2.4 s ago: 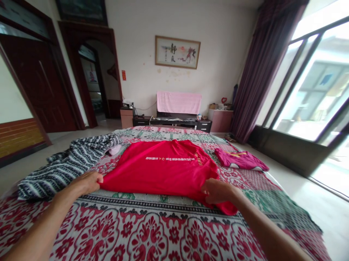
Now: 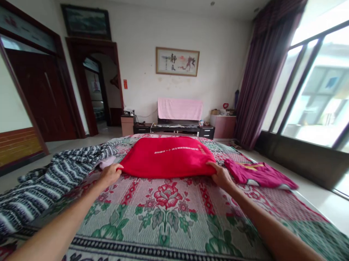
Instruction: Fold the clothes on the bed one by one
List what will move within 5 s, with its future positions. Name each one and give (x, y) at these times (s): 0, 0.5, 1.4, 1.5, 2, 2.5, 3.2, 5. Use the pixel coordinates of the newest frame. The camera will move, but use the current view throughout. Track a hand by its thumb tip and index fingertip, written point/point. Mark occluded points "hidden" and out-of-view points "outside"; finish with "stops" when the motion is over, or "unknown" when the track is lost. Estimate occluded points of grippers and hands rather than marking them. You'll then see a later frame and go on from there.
red printed T-shirt: (168, 157) (164, 160) (164, 171) (164, 173) stops
left hand: (119, 169)/(123, 168) (110, 174)/(117, 172) (94, 189)/(102, 185) (97, 192)/(103, 190) (115, 184)/(111, 188) (151, 194)/(152, 197) (191, 207)/(192, 212) (143, 180)/(137, 176)
right hand: (214, 174)/(205, 163) (214, 179)/(206, 169) (225, 203)/(220, 202) (224, 208)/(218, 200) (222, 202)/(222, 207) (225, 185)/(227, 192) (235, 203)/(246, 211) (213, 160)/(216, 163)

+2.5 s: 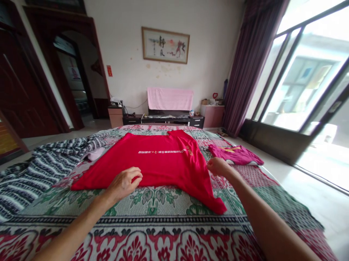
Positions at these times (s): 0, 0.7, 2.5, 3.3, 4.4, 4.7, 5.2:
left hand: (141, 177)/(142, 179) (176, 185)/(178, 188) (134, 167)/(128, 164) stops
right hand: (207, 165)/(208, 170) (213, 178)/(221, 183) (199, 146)/(201, 148) (208, 155)/(206, 155) (202, 149)/(199, 147) stops

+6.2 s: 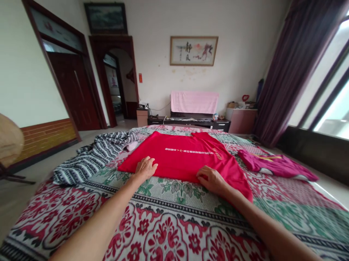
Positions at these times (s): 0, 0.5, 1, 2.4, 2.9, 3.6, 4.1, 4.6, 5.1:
left hand: (155, 164)/(153, 159) (160, 167)/(163, 164) (226, 199)/(227, 200) (216, 179)/(211, 169) (217, 178)/(216, 178) (218, 177)/(216, 179) (205, 184)/(205, 181) (141, 166)/(142, 166) (137, 170)/(137, 169)
right hand: (200, 177)/(197, 179) (216, 167)/(211, 168) (237, 169)/(234, 171) (229, 161)/(227, 163) (230, 162)/(227, 162) (243, 171)/(238, 175) (225, 178)/(228, 183) (224, 176)/(228, 181) (246, 199)/(237, 196)

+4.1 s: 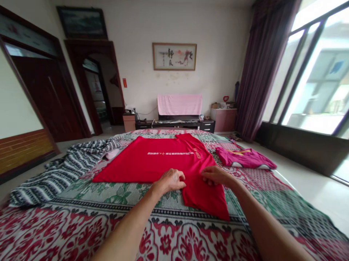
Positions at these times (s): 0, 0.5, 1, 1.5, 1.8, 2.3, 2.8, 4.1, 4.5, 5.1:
left hand: (182, 184)/(184, 181) (121, 174)/(122, 174) (115, 179)/(116, 178) (101, 180)/(105, 180) (103, 179)/(106, 179) (107, 166)/(110, 168) (114, 156)/(115, 156) (114, 156)/(113, 153) (109, 154)/(110, 153) (108, 165)/(103, 168)
right hand: (201, 176)/(204, 180) (200, 174)/(204, 179) (217, 193)/(211, 191) (210, 205)/(202, 202) (207, 201)/(201, 199) (207, 158)/(205, 162) (202, 148)/(201, 146) (209, 159)/(211, 161) unknown

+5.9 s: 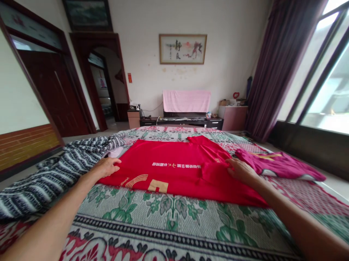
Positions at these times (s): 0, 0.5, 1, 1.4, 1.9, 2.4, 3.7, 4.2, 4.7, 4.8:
left hand: (119, 167)/(120, 164) (119, 165)/(119, 164) (110, 162)/(112, 160) (116, 164)/(118, 163) (115, 162)/(114, 165) (116, 163)/(114, 165) (110, 181)/(113, 179) (111, 183)/(113, 182) (111, 180)/(113, 182) (111, 179)/(114, 181)
right hand: (229, 168)/(225, 164) (227, 165)/(226, 165) (228, 164)/(225, 162) (227, 164)/(225, 162) (231, 162)/(228, 161) (221, 163)/(216, 161) (228, 193)/(228, 193) (232, 198)/(226, 195) (232, 192)/(233, 197) (232, 190)/(232, 195)

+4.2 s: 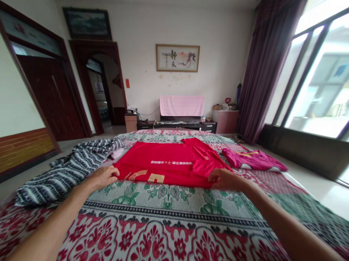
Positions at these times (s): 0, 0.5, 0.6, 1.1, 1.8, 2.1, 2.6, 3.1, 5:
red printed T-shirt: (168, 164) (169, 163) (168, 163) (169, 161) (168, 162) (169, 161) (169, 165) (169, 169) (173, 181)
left hand: (116, 177)/(117, 177) (116, 175)/(117, 177) (116, 175)/(118, 176) (117, 172)/(120, 173) (114, 174)/(117, 174) (113, 171)/(117, 170) (111, 174)/(115, 176) (103, 181)/(106, 184) (129, 153)/(126, 147)
right hand: (215, 186)/(211, 184) (216, 181)/(216, 185) (215, 180)/(216, 183) (213, 177)/(212, 179) (217, 178)/(214, 179) (217, 177)/(214, 180) (225, 180)/(226, 183) (236, 189)/(236, 189) (209, 149)/(212, 150)

